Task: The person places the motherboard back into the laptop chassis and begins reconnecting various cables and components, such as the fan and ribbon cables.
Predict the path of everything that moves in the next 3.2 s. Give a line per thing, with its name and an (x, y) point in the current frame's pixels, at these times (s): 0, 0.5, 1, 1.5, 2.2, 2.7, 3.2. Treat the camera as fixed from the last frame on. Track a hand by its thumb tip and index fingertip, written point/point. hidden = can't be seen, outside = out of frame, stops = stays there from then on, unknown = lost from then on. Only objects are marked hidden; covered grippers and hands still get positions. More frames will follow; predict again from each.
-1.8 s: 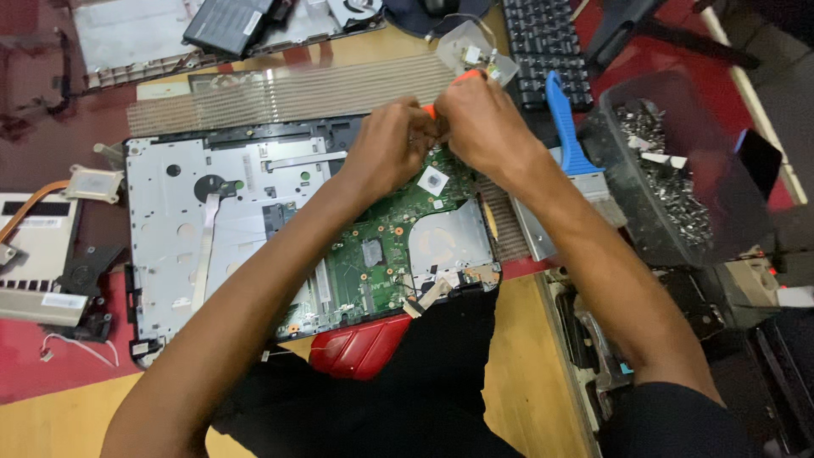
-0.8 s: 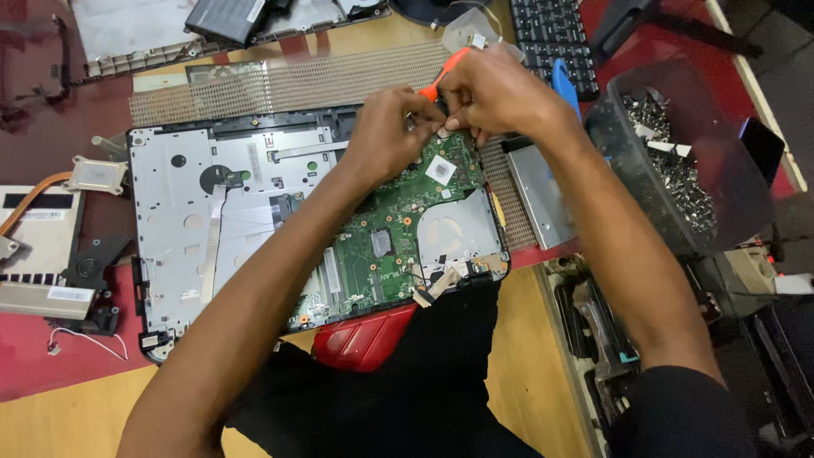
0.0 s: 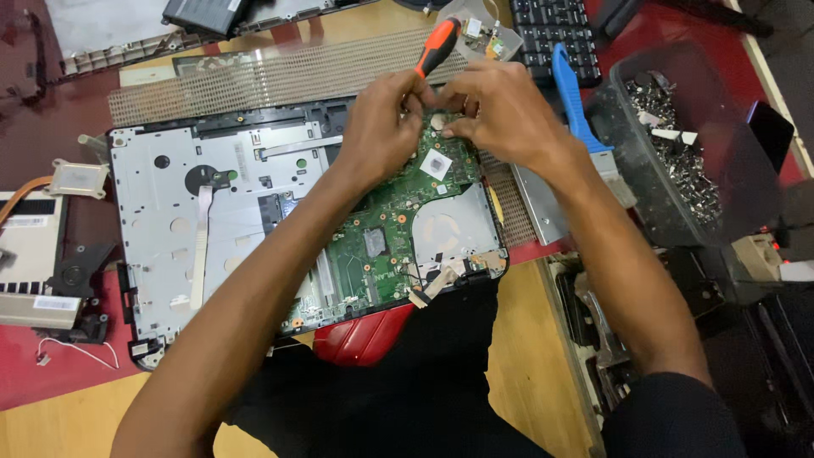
orange and black screwdriver: (434, 53) (432, 56) (438, 66) (444, 72) (427, 68) stops
silver coin cell battery: (439, 122) (445, 107) hidden hidden hidden hidden (438, 122)
left hand: (409, 106)/(430, 107) (434, 107)/(433, 109) (428, 120)/(425, 134) (431, 121)/(418, 133) (434, 116)/(416, 127) (433, 118)/(414, 125) (427, 118)/(413, 129)
right hand: (443, 139)/(448, 114) (452, 112)/(448, 98) (466, 111)/(462, 108) (459, 118)/(455, 115) (435, 130)/(443, 116) (443, 130)/(440, 117) (454, 108)/(444, 101)

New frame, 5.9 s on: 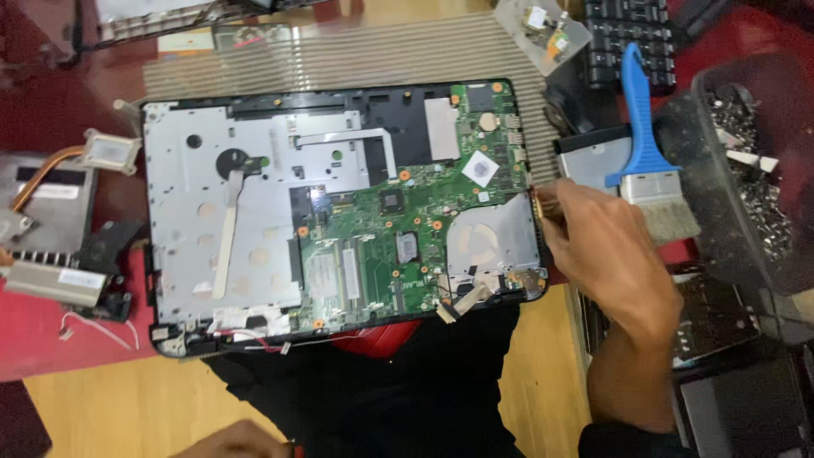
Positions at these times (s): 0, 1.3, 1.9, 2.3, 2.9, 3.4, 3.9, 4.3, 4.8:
yellow and red scraper tool: (539, 207) (469, 361) (473, 324) (458, 241) (440, 234) (441, 233) (437, 233) (434, 235) (485, 221)
small yellow tool cap: hidden (374, 368) (388, 383) (298, 423) (337, 389) (337, 392) (332, 393) (309, 405) (314, 408)
left hand: outside (413, 347)/(428, 345) (418, 355)/(426, 346) (295, 383)/(309, 354) (339, 365)/(327, 358) (335, 370)/(329, 361) (331, 366)/(320, 353) (309, 372)/(308, 346) (319, 373)/(324, 345)
right hand: (543, 218)/(541, 193) (482, 363)/(456, 368) (450, 342)/(444, 329) (441, 241)/(440, 238) (423, 234)/(418, 234) (427, 237)/(418, 234) (424, 237)/(411, 233) (418, 240)/(405, 233) (473, 223)/(470, 237)

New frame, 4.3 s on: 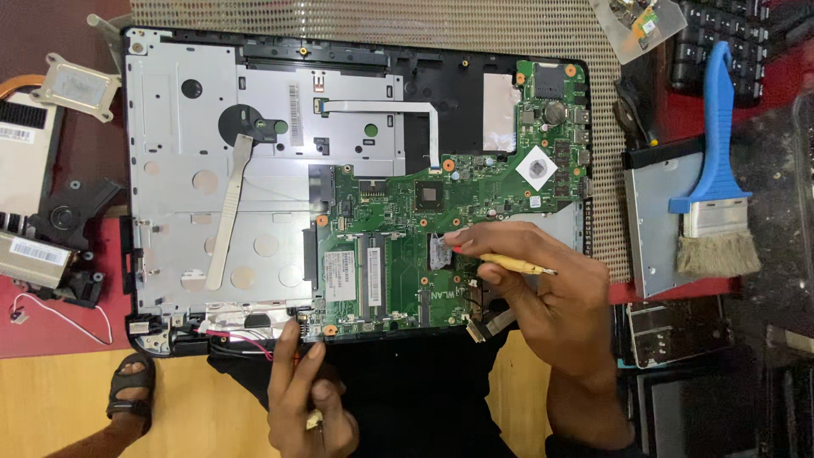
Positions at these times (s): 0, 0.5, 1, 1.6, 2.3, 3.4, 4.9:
yellow and red scraper tool: (504, 261) (572, 253) (474, 263) (551, 275) (564, 282) (524, 281) (499, 256)
small yellow tool cap: (314, 419) (324, 431) (336, 409) (333, 410) (329, 407) (351, 448) hidden
left hand: (317, 382)/(316, 348) (331, 391)/(337, 354) (344, 367)/(348, 339) (342, 367)/(341, 338) (339, 370)/(330, 339) (362, 399)/(367, 360) (398, 360)/(398, 345)
right hand: (481, 263)/(462, 250) (556, 254)/(540, 264) (458, 259)/(445, 248) (548, 287)/(505, 271) (521, 267)/(512, 252) (467, 261)/(461, 260) (453, 254)/(454, 255)

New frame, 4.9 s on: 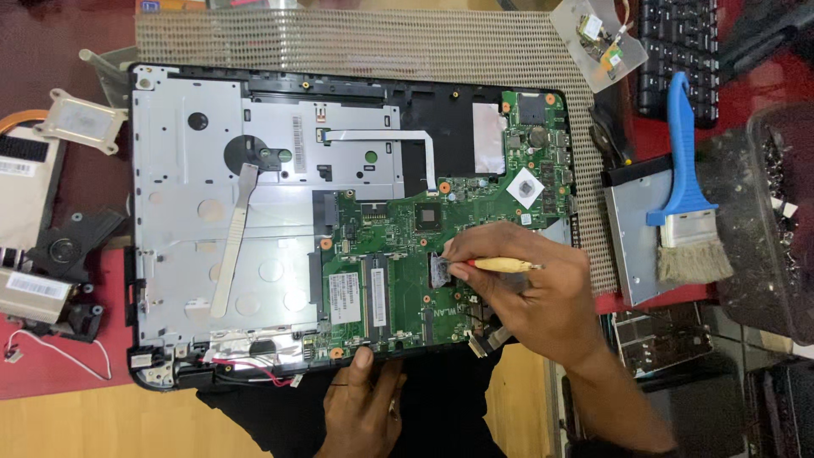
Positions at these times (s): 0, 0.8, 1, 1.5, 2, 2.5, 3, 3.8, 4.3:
yellow and red scraper tool: (496, 263) (498, 262) (500, 261) (499, 270) (500, 273) (499, 275) (497, 274) (497, 281) (500, 272)
right hand: (454, 263)/(454, 264) (455, 267)/(455, 264) (456, 269)/(458, 265) (457, 278)/(455, 276) (457, 277)/(451, 274) (459, 278)/(453, 279) (455, 276)/(453, 274) (449, 279)/(450, 273) (453, 274)/(455, 269)

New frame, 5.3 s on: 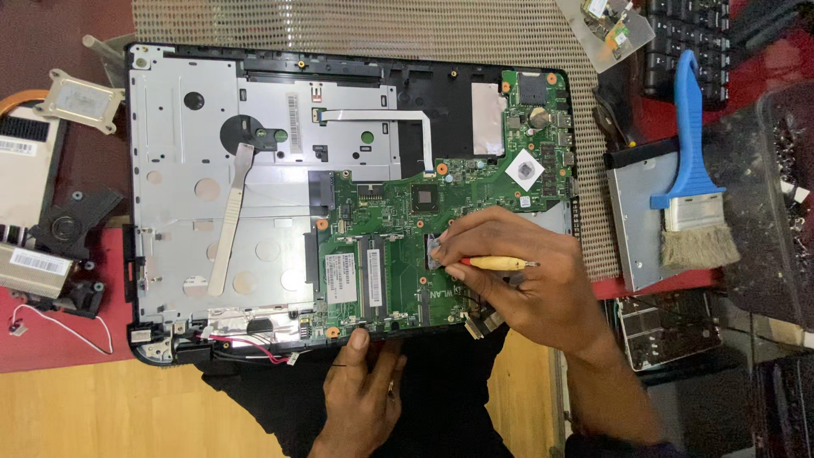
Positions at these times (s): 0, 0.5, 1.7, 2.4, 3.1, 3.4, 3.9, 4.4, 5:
yellow and red scraper tool: (491, 262) (537, 256) (504, 240) (501, 240) (499, 262) (500, 264) (499, 266) (499, 258) (507, 256)
right hand: (446, 266)/(442, 263) (489, 269)/(485, 269) (458, 241)/(467, 246) (456, 246)/(456, 242) (453, 274)/(451, 265) (454, 269)/(451, 264) (452, 273)/(452, 269) (454, 260)/(452, 260) (465, 263)/(462, 265)

